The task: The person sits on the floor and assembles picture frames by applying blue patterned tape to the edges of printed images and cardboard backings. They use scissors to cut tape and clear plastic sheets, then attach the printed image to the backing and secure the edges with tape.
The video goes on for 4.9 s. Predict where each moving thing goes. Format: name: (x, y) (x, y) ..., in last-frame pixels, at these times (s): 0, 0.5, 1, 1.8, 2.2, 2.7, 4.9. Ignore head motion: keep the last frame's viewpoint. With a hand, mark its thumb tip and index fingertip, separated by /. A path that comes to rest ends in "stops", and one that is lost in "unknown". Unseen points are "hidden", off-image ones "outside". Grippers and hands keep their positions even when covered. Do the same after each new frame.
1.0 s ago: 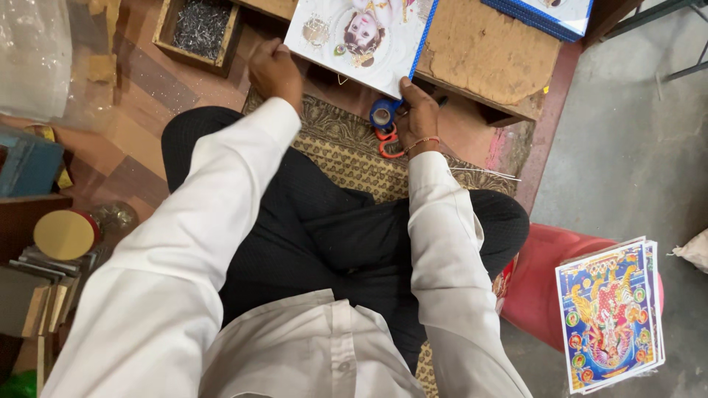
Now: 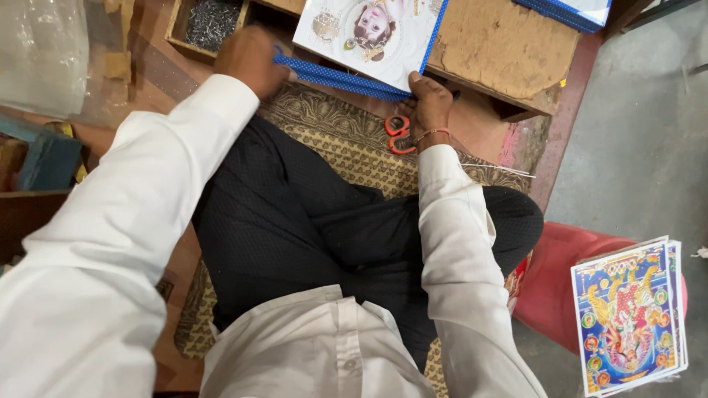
blue patterned tape: (326, 76) (340, 72) (343, 70) (342, 70) (350, 77) (352, 77) (343, 90)
white baby Krishna picture with backing: (371, 33) (369, 41) (375, 40) (372, 43) (373, 40) (373, 44) (365, 46)
left hand: (300, 78)/(284, 64) (304, 63)/(299, 33) (308, 48)/(304, 36) (311, 43)/(303, 42) (315, 53)/(307, 50) (318, 53)/(310, 48) (292, 88)/(293, 78)
right hand: (412, 65)/(405, 72) (414, 94)/(424, 76) (414, 90)/(420, 88) (416, 91)/(421, 88) (424, 81)/(433, 71) (405, 92)/(412, 81) (386, 47)/(399, 15)

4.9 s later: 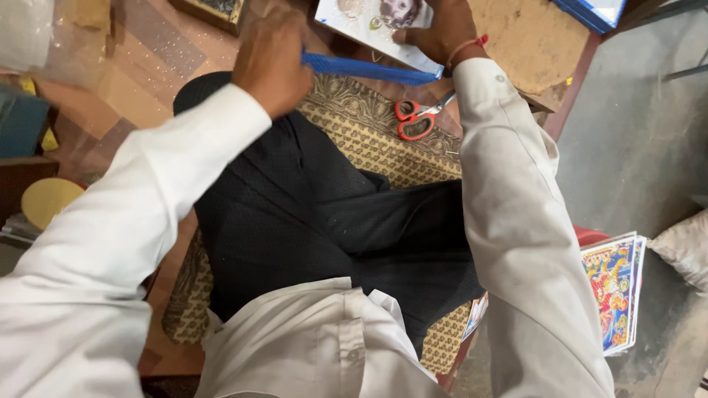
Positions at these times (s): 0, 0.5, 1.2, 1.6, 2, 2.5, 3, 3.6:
blue patterned tape: (360, 69) (363, 67) (403, 135) (349, 53) (357, 46) stops
white baby Krishna picture with backing: (378, 20) (391, 20) stops
left hand: (303, 61)/(306, 50) (298, 59)/(303, 39) (376, 208)/(377, 203) (293, 35)/(289, 27) (313, 21)/outside (319, 7)/outside (319, 4)/outside (317, 4)/(311, 1)
right hand: (402, 24)/outside (433, 91)/(436, 61) (433, 95)/(434, 64) (419, 91)/(434, 50) (420, 83)/(436, 45) (422, 73)/(432, 64) (427, 69)/(429, 70) (428, 72)/(429, 74)

